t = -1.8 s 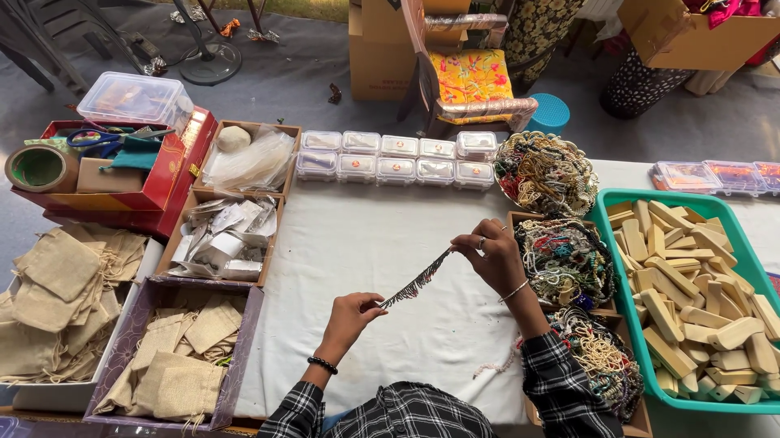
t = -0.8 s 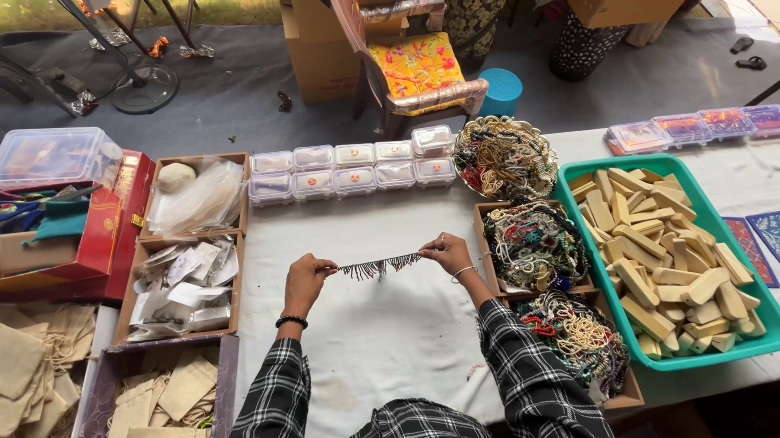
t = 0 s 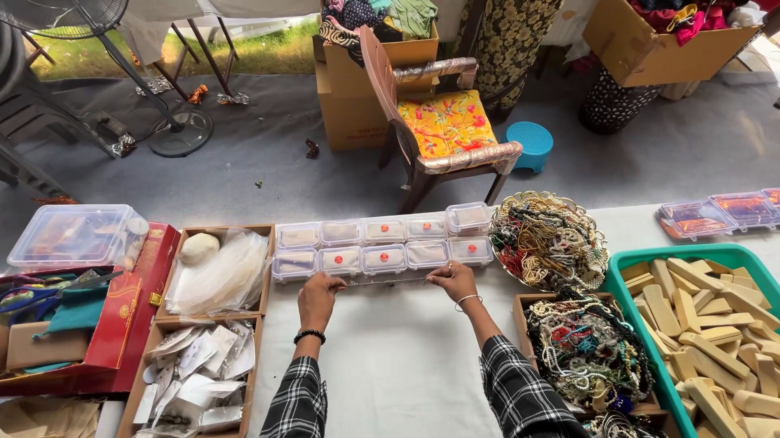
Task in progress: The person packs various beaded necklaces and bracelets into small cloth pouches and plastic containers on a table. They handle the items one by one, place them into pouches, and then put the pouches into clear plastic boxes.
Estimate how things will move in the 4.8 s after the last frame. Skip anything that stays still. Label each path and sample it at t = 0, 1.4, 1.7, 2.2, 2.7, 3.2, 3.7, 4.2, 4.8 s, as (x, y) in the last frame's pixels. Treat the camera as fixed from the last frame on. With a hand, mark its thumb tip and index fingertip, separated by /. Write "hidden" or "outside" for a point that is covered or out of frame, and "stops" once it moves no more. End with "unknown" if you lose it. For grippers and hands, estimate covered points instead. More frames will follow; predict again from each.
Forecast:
multicolored beaded fringe necklace: (384, 282) (396, 406) (399, 415) outside outside outside outside outside outside
left hand: (342, 284)/(343, 284) outside outside outside outside outside outside outside outside
right hand: (428, 279)/(430, 274) outside/(485, 430) outside/(497, 436) outside outside outside outside outside outside/(429, 432)

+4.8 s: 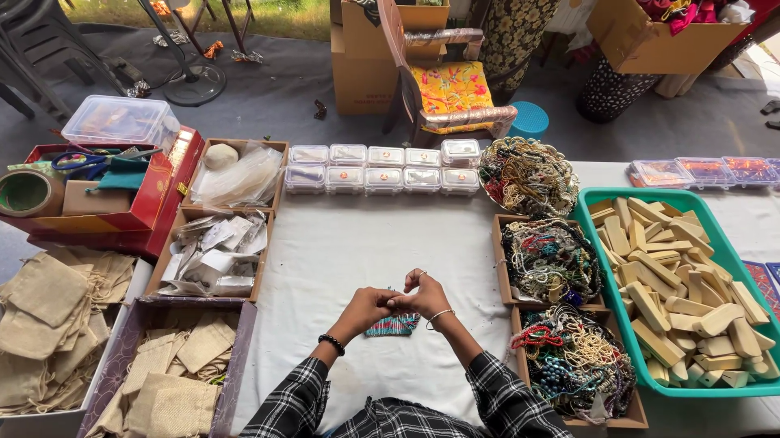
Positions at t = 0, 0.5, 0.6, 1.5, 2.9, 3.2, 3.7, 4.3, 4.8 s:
multicolored beaded fringe necklace: (392, 322) (391, 314) (390, 312) (391, 299) (395, 213) (396, 219) (398, 280) (402, 317) (404, 311)
left hand: (394, 311)/(404, 298) (393, 289)/(400, 284) (390, 281)/(395, 276) (325, 264)/(328, 260) (327, 210)/(329, 207) (327, 226)/(330, 223) (327, 306)/(330, 304) (335, 343)/(337, 339) (388, 320)/(392, 313)
right hand: (391, 302)/(409, 287) (376, 348)/(387, 315) (376, 359)/(387, 321) (417, 315)/(415, 308) (415, 209)/(408, 204) (408, 223)/(405, 220) (416, 295)/(409, 289) (421, 339)/(415, 330) (390, 325)/(390, 321)

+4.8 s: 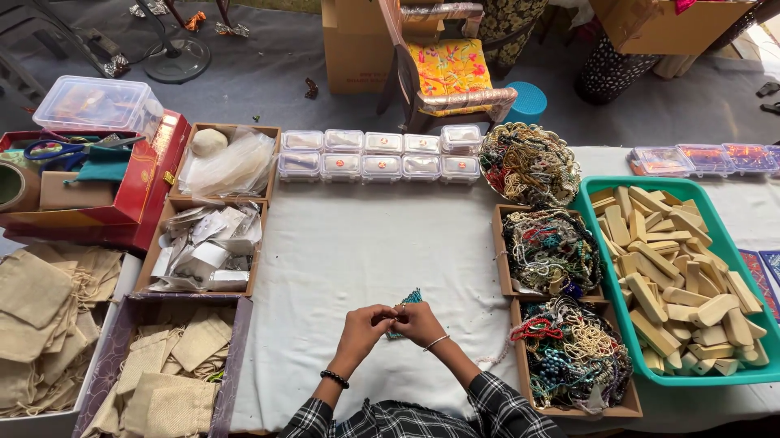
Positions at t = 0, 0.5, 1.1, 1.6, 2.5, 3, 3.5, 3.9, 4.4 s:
multicolored beaded fringe necklace: (406, 310) (406, 314) (410, 313) (410, 311) (409, 291) (421, 292) (424, 301) (426, 317) (423, 309)
left hand: (390, 321)/(394, 313) (382, 351)/(382, 341) (412, 335)/(411, 325) (403, 346)/(398, 341) (401, 297)/(397, 288) (410, 309)/(404, 294) (413, 324)/(416, 315) (414, 330)/(414, 325) (415, 319)/(416, 301)
right hand: (391, 324)/(391, 320) (428, 323)/(425, 318) (456, 333)/(454, 328) (444, 321)/(443, 319) (415, 275)/(414, 273) (446, 248)/(446, 248) (453, 254)/(453, 254) (458, 256)/(460, 257) (456, 250)/(456, 249)

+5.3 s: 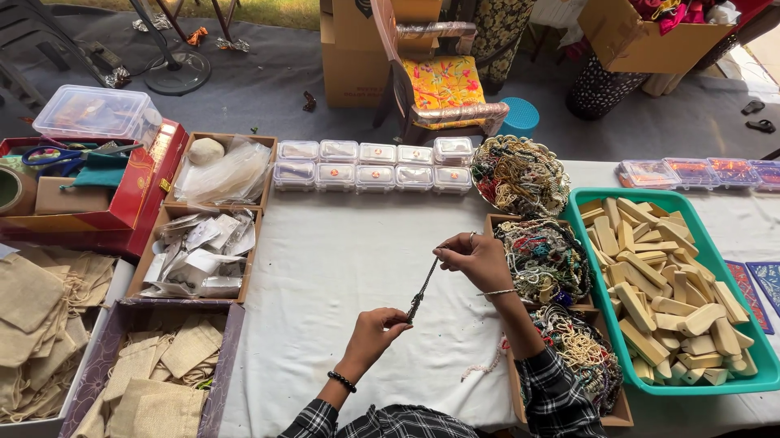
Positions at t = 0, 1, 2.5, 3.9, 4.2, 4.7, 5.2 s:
multicolored beaded fringe necklace: (414, 305) (373, 285) (415, 362) (364, 284) (364, 286) (406, 285) (378, 290)
left hand: (410, 326)/(408, 316) (369, 282)/(364, 274) (407, 350)/(424, 344) (356, 293)/(369, 253) (355, 287)/(357, 272) (396, 286)/(403, 273) (381, 298)/(384, 277)
right hand: (438, 251)/(439, 250) (401, 332)/(400, 332) (413, 343)/(397, 369) (433, 296)/(432, 286) (427, 294)/(424, 285) (387, 307)/(377, 299) (391, 294)/(386, 289)

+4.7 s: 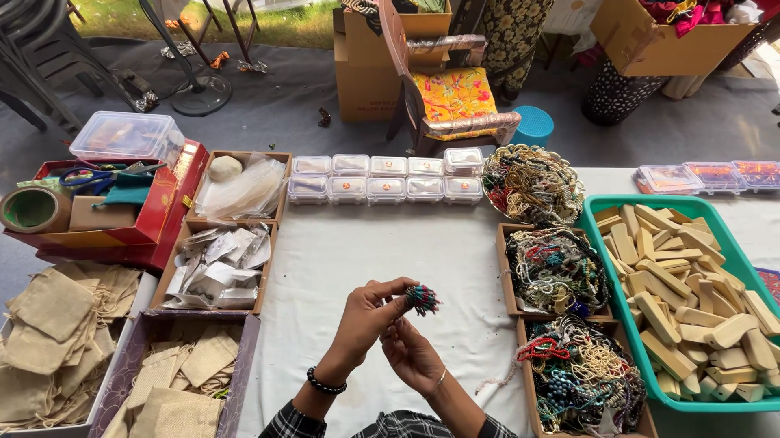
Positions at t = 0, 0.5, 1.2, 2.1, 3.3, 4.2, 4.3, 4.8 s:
multicolored beaded fringe necklace: (420, 299) (393, 304) hidden (418, 330) (419, 298) (408, 323) (409, 325) (410, 346)
small beige cloth drawstring pouch: hidden hidden hidden hidden (203, 390) (302, 338) (321, 337) (323, 345)
left hand: (409, 300)/(415, 287) (395, 311)/(399, 291) (407, 307)/(412, 301) (410, 323)/(422, 314) (246, 371)/(244, 366) (291, 320)/(295, 317) (317, 322)/(316, 304) (352, 343)/(336, 336)
right hand: (402, 320)/(393, 313) (406, 308)/(401, 303) (419, 318)/(414, 305) (418, 304)/(410, 298) (424, 282)/(421, 273) (419, 301)/(407, 305) (421, 307)/(412, 308) (413, 354)/(407, 344)

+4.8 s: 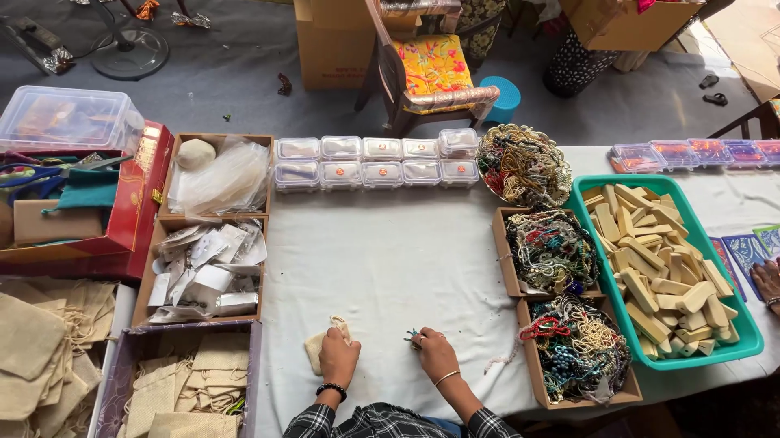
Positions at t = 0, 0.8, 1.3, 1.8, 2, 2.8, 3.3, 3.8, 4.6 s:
multicolored beaded fringe necklace: (416, 337) (392, 340) (416, 337) (422, 341) (431, 334) (443, 329) (436, 330) hidden hidden
small beige cloth drawstring pouch: (327, 346) (376, 329) (400, 334) (418, 329) (427, 340) (443, 330) (437, 331) (447, 321) (439, 335)
left hand: (356, 341)/(338, 335) (380, 340)/(382, 334) (397, 347)/(400, 342) (414, 332)/(415, 330) (428, 333)/(432, 329) (432, 325)/(432, 322) (429, 326)/(428, 323) (441, 329)/(441, 325) (436, 327)/(436, 321)
right hand: (419, 345)/(412, 336) (399, 335)/(391, 325) (405, 341)/(408, 328) (425, 335)/(422, 323) (435, 335)/(438, 321) (463, 326)/(456, 313) (439, 348)/(445, 339) (454, 339)/(456, 331) (452, 335)/(441, 321)

